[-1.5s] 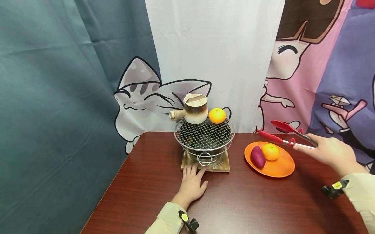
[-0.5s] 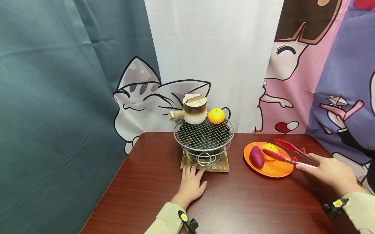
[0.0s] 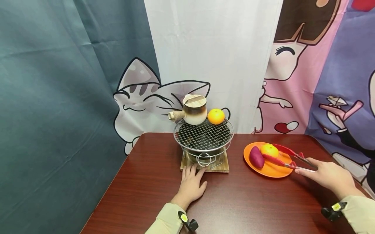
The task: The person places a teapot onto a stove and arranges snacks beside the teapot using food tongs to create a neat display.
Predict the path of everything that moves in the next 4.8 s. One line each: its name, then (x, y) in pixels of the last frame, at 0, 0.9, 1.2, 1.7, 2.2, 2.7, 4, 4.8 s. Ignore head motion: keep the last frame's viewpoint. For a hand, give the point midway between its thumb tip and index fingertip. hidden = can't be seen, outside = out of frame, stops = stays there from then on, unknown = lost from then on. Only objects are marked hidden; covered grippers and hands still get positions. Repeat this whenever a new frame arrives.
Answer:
red-tipped metal food tongs: (296, 161) (295, 158) (295, 154) (291, 143) (283, 136) (274, 134) (251, 137) (252, 138)
orange tangerine: (270, 152) (270, 148) (270, 143) (265, 133) (255, 127) (246, 125) (223, 129) (221, 131)
right hand: (306, 165) (304, 162) (303, 157) (299, 147) (289, 138) (281, 137) (258, 139) (259, 140)

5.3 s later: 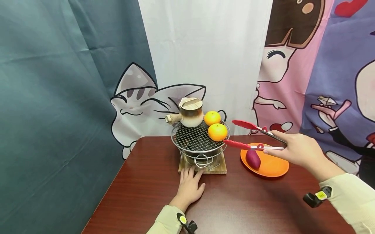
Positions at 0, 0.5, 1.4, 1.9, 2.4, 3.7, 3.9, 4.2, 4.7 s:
red-tipped metal food tongs: (261, 139) (276, 146) (278, 163) (278, 167) (278, 168) (280, 149) (279, 146) (278, 143) (274, 137)
purple sweet potato: (253, 159) (253, 159) (253, 159) (253, 158) (253, 157) (251, 138) (249, 134) (247, 130) (241, 125)
right hand: (269, 142) (284, 148) (287, 167) (288, 170) (287, 171) (288, 153) (287, 149) (286, 146) (282, 141)

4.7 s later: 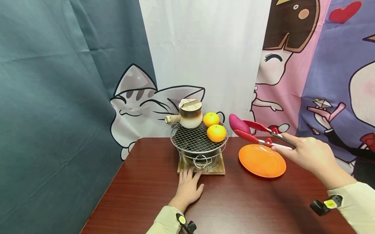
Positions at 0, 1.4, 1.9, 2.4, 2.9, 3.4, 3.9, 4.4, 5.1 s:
red-tipped metal food tongs: (271, 138) (239, 136) (227, 141) (222, 142) (221, 142) (221, 141) (221, 143) (222, 143) (224, 141)
purple sweet potato: (240, 125) (206, 126) (197, 134) (194, 137) (195, 138) (196, 138) (195, 139) (195, 139) (198, 139)
right hand: (279, 141) (246, 141) (234, 145) (229, 146) (227, 144) (228, 144) (227, 146) (228, 145) (231, 145)

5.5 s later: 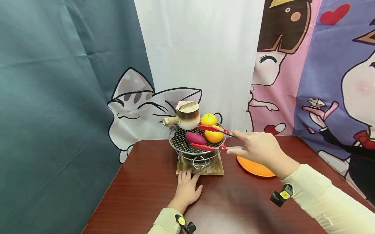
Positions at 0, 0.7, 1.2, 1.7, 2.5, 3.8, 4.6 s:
red-tipped metal food tongs: (224, 140) (218, 143) (219, 143) (227, 134) (274, 118) (302, 157) (304, 162)
right hand: (231, 144) (224, 146) (225, 145) (234, 137) (280, 122) (309, 165) (310, 171)

